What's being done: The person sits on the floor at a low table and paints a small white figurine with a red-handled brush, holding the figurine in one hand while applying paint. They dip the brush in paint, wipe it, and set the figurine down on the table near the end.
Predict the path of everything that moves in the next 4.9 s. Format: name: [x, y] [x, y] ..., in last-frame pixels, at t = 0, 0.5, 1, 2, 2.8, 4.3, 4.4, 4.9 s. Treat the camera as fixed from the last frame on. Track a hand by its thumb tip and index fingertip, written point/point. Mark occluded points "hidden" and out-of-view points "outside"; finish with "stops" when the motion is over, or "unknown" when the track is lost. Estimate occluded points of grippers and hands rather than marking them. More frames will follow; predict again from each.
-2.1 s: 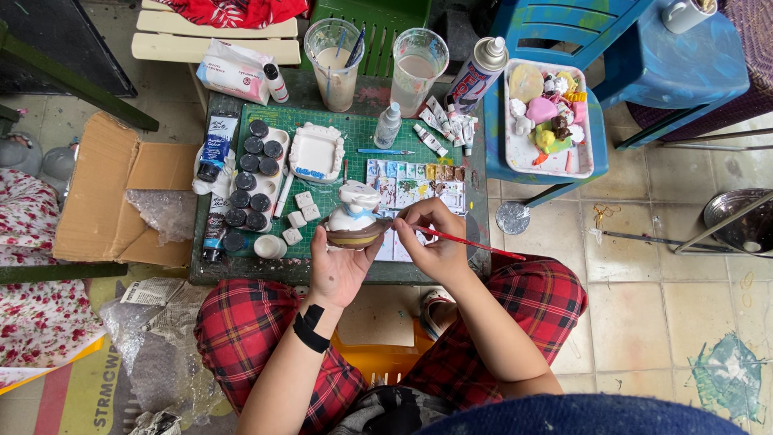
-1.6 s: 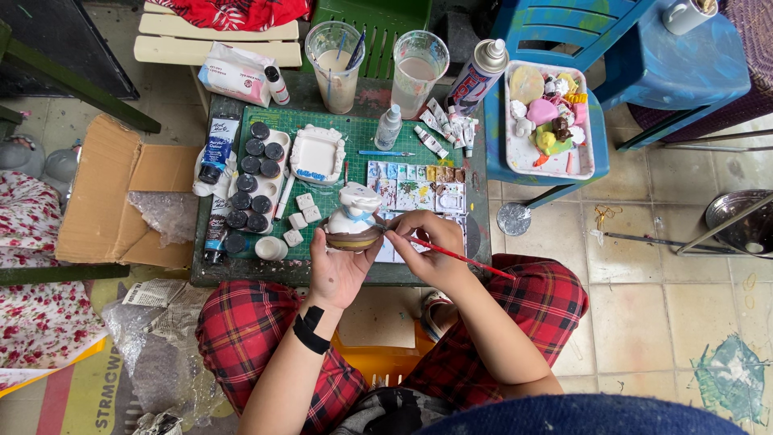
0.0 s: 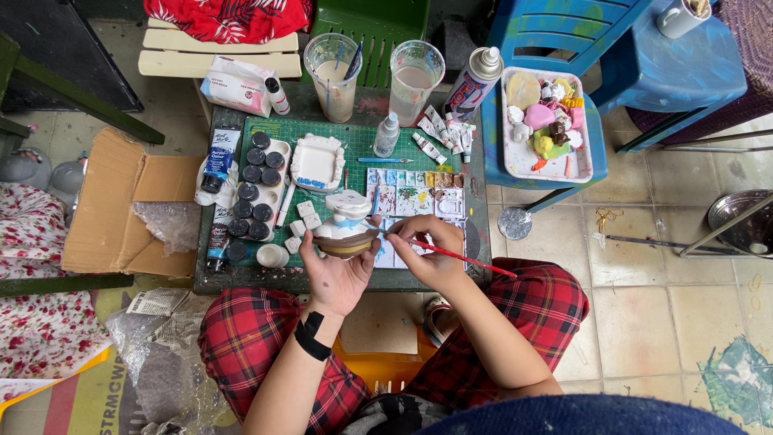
red-handled paintbrush: [446, 253] [446, 245] [480, 230] [426, 188] [457, 249] [455, 256] stops
left hand: [305, 228]/[362, 213] [302, 225]/[367, 219] [305, 225]/[365, 214] [304, 233]/[355, 208] [321, 226]/[380, 222] [322, 228]/[374, 216] [321, 227]/[376, 218] [315, 229]/[371, 221]
right hand: [391, 236]/[404, 234] [392, 230]/[404, 228] [427, 206]/[440, 205] [403, 182]/[404, 180] [405, 240]/[413, 231] [404, 242]/[414, 239] [405, 240]/[416, 235] [400, 246]/[413, 242]

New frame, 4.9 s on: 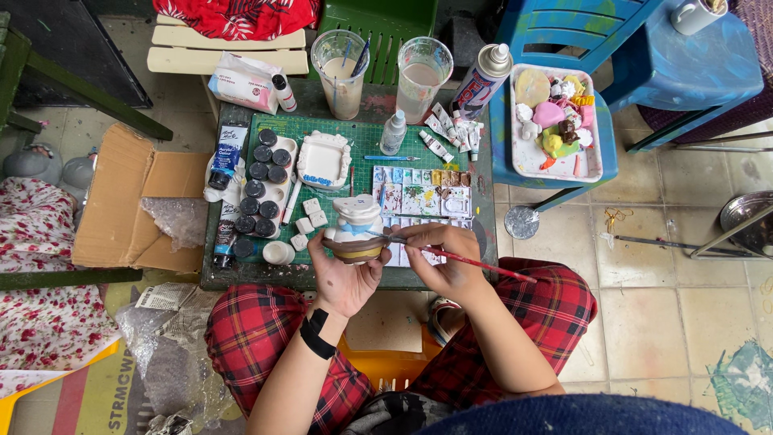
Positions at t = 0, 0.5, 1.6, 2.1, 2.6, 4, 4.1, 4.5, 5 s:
white figurine with brown base: [356, 228] [353, 229] [351, 228] [345, 228] [339, 237] [349, 233] stops
red-handled paintbrush: [460, 257] [457, 256] [457, 256] [483, 237] [451, 250] [450, 276] [451, 273] [451, 264] [454, 261]
right hand: [406, 245]/[419, 242] [406, 239]/[419, 237] [405, 240]/[416, 237] [437, 226]/[446, 222] [406, 249]/[416, 244] [398, 251]/[407, 248] stops

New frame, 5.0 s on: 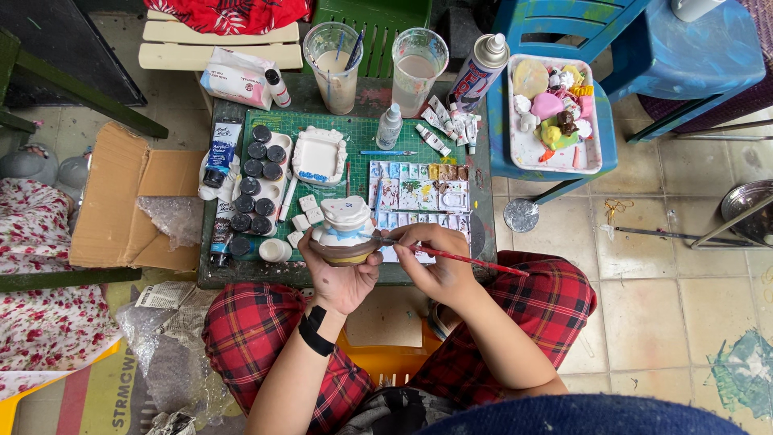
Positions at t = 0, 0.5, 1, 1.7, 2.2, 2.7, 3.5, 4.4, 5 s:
white figurine with brown base: [345, 231] [344, 231] [345, 233] [347, 232] [346, 230] [344, 231] [370, 239] [374, 237] [334, 219]
red-handled paintbrush: [452, 256] [455, 262] [457, 257] [452, 266] [459, 257] [501, 226] [445, 223] [440, 245] [478, 186]
left hand: [305, 226]/[370, 222] [305, 226]/[369, 221] [304, 224]/[371, 224] [306, 225]/[369, 225] [304, 224]/[371, 223] [302, 223]/[368, 217] [386, 259]/[356, 213] [364, 254]/[371, 220] [350, 240]/[317, 192]
right hand: [396, 246]/[407, 241] [400, 244]/[410, 241] [400, 248]/[411, 244] [396, 251]/[403, 247] [403, 240]/[415, 237] [447, 210]/[456, 206] [408, 223]/[419, 211] [399, 244]/[428, 234] [457, 166]/[457, 167]

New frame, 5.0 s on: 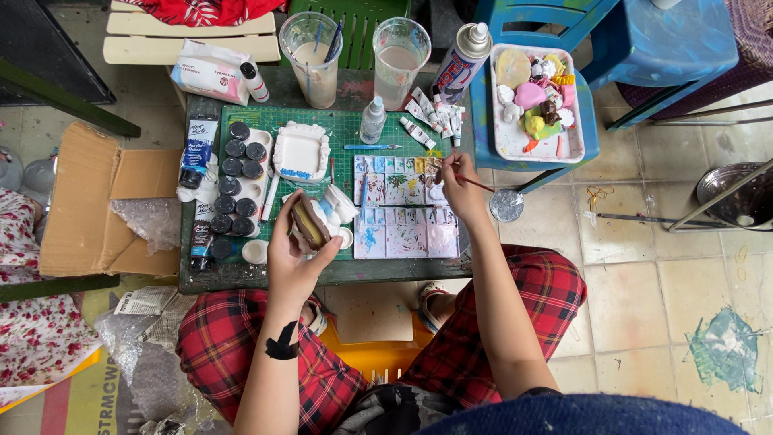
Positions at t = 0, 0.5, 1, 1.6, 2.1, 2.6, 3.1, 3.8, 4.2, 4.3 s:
white figurine with brown base: [320, 217] [330, 218] [344, 222] [355, 232] [356, 233] [341, 222] [340, 222] [351, 226] stops
red-handled paintbrush: [465, 179] [405, 173] [471, 154] [439, 185] [447, 185] [446, 163] [410, 177] [439, 186] [441, 184] [435, 188]
left hand: [337, 238]/[302, 191] [347, 238]/[314, 193] [362, 247]/[326, 193] [374, 259]/[348, 199] [376, 262]/[351, 201] [359, 246]/[325, 196] [359, 245]/[327, 195] [367, 252]/[338, 198] [371, 255]/[344, 199] [371, 254]/[345, 199]
right hand: [443, 159]/[443, 160] [393, 168]/[393, 168] [447, 160]/[441, 163] [415, 200]/[411, 205] [420, 197]/[415, 200] [427, 150]/[417, 154] [397, 175]/[397, 171] [421, 191]/[417, 196] [419, 192]/[416, 196] [411, 198]/[411, 204]

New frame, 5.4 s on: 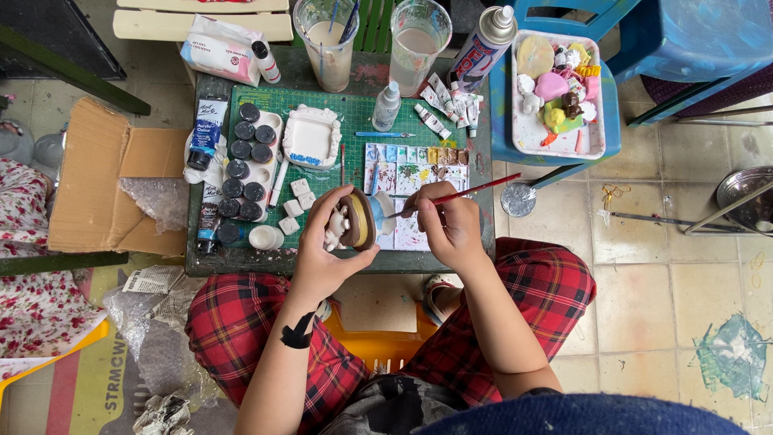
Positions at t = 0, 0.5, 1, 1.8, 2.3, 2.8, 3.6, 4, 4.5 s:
white figurine with brown base: [361, 219] [360, 218] [361, 218] [326, 203] [334, 207] [356, 218] stops
red-handled paintbrush: [453, 196] [452, 203] [448, 198] [432, 161] [473, 153] [454, 195] [446, 233] [440, 232] [454, 216]
left hand: [377, 248]/[353, 190] [376, 247]/[352, 188] [375, 247]/[351, 188] [349, 225]/[306, 177] [356, 232]/[317, 179] [372, 245]/[345, 185] stops
right hand: [422, 199]/[418, 202] [420, 203]/[417, 204] [419, 201]/[414, 204] [415, 159]/[413, 156] [448, 149]/[448, 147] [430, 200]/[428, 204] [410, 219]/[417, 219] [406, 221]/[412, 221] [421, 212]/[419, 212]

